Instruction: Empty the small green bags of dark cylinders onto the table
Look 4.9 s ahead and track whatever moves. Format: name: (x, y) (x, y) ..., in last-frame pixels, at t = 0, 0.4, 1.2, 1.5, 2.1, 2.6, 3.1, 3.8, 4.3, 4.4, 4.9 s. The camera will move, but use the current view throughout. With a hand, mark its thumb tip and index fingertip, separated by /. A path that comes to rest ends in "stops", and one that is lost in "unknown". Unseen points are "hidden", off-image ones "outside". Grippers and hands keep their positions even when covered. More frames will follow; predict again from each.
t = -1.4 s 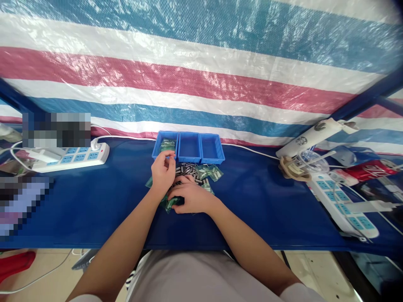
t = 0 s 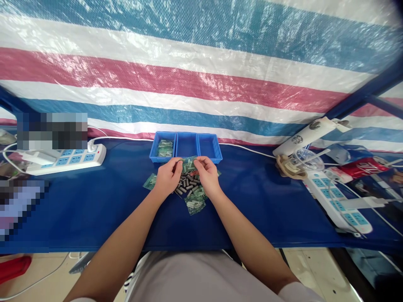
small green plastic bag: (188, 164) (187, 164) (186, 161) (186, 160) stops
right hand: (195, 159)/(196, 160) (193, 161)/(193, 162) (191, 162)/(190, 162) (191, 162)/(192, 160) (188, 166)/(190, 160) (191, 164)/(191, 161) (191, 164)/(191, 162) (190, 165)/(190, 163) stops

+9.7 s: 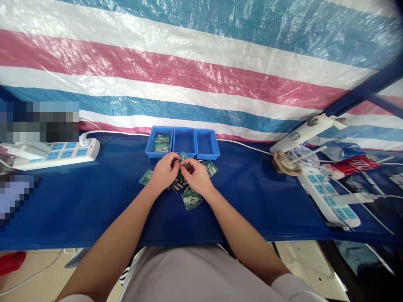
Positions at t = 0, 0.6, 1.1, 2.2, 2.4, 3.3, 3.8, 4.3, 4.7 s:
left hand: (177, 161)/(180, 161) (177, 162)/(180, 162) (176, 162)/(180, 162) (176, 163)/(180, 162) (176, 163)/(180, 161) (176, 163)/(181, 162) (176, 163)/(181, 162) (178, 161)/(178, 150) (181, 162)/(181, 156)
right hand: (182, 168)/(180, 166) (182, 169)/(179, 167) (182, 169)/(179, 167) (181, 171)/(178, 168) (181, 171)/(178, 168) (181, 171)/(178, 168) (181, 171)/(178, 168) (186, 164)/(183, 163) (190, 160)/(192, 155)

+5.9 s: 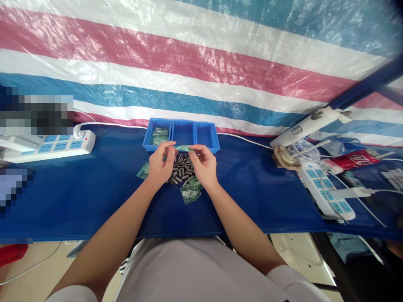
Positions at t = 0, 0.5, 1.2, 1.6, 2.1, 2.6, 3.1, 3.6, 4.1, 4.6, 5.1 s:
left hand: (174, 150)/(175, 144) (176, 152)/(175, 145) (177, 153)/(177, 152) (177, 153)/(177, 154) (178, 154)/(178, 153) (178, 154)/(179, 155) stops
right hand: (191, 151)/(189, 148) (191, 153)/(189, 150) (189, 153)/(193, 153) (188, 153)/(192, 153) (188, 153)/(192, 153) (188, 153)/(192, 154) (188, 153)/(191, 154) (187, 154)/(191, 155) (186, 154)/(190, 155) stops

